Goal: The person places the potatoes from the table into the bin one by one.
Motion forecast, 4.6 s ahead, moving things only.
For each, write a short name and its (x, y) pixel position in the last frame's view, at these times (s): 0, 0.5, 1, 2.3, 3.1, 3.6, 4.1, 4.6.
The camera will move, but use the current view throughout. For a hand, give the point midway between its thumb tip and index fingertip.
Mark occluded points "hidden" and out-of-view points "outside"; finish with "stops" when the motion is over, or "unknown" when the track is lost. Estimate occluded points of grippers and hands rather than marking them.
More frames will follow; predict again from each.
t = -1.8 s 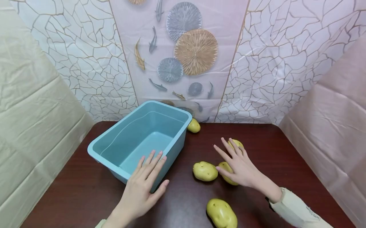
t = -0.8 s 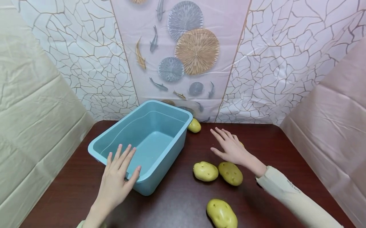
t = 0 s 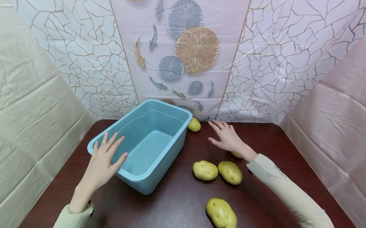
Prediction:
left hand: (130, 145) (121, 133) (120, 130) (119, 131) unknown
right hand: (212, 130) (211, 126) (210, 123) (204, 122) (196, 126) stops

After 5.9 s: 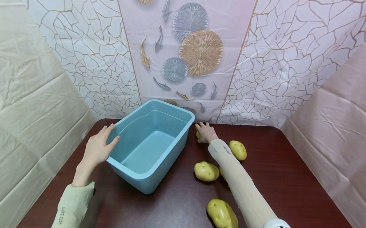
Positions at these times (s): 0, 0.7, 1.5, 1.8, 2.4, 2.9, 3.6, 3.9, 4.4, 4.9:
yellow potato: (201, 133) (205, 136) (208, 138) (209, 138) (210, 136) (212, 137) (211, 138) stops
right hand: (200, 133) (203, 138) (207, 139) (208, 138) (210, 136) (211, 138) (211, 141) stops

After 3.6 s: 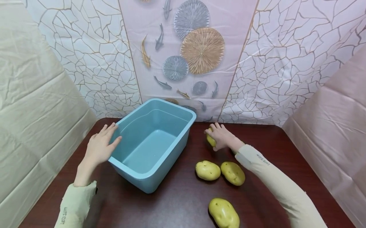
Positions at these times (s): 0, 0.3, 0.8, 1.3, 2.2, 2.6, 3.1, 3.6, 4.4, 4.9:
yellow potato: (212, 137) (213, 138) (213, 139) (215, 139) (211, 137) (212, 134) (212, 129) (208, 123) (196, 118) (188, 115)
right hand: (212, 140) (213, 141) (213, 142) (214, 142) (211, 139) (210, 137) (211, 132) (207, 126) (194, 122) (186, 119)

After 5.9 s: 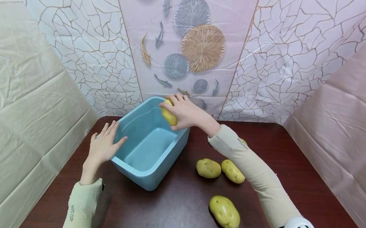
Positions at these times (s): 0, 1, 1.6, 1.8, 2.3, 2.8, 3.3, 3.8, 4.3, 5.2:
yellow potato: (169, 112) (165, 111) (150, 160) stops
right hand: (169, 117) (163, 115) (163, 121) (165, 122) (167, 123) (171, 124) (177, 127) (183, 132) (188, 137) (195, 148)

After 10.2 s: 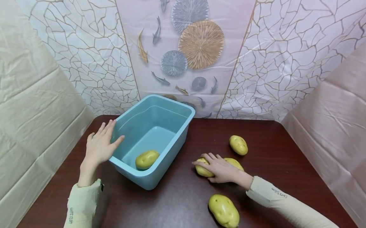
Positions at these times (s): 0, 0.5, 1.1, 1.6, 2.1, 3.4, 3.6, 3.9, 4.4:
yellow potato: (206, 167) (206, 167) (206, 166) (207, 164) (208, 161) (208, 154) (208, 152) (208, 150) (205, 146)
right hand: (203, 170) (203, 170) (204, 168) (205, 166) (206, 164) (207, 157) (207, 155) (206, 152) (204, 149)

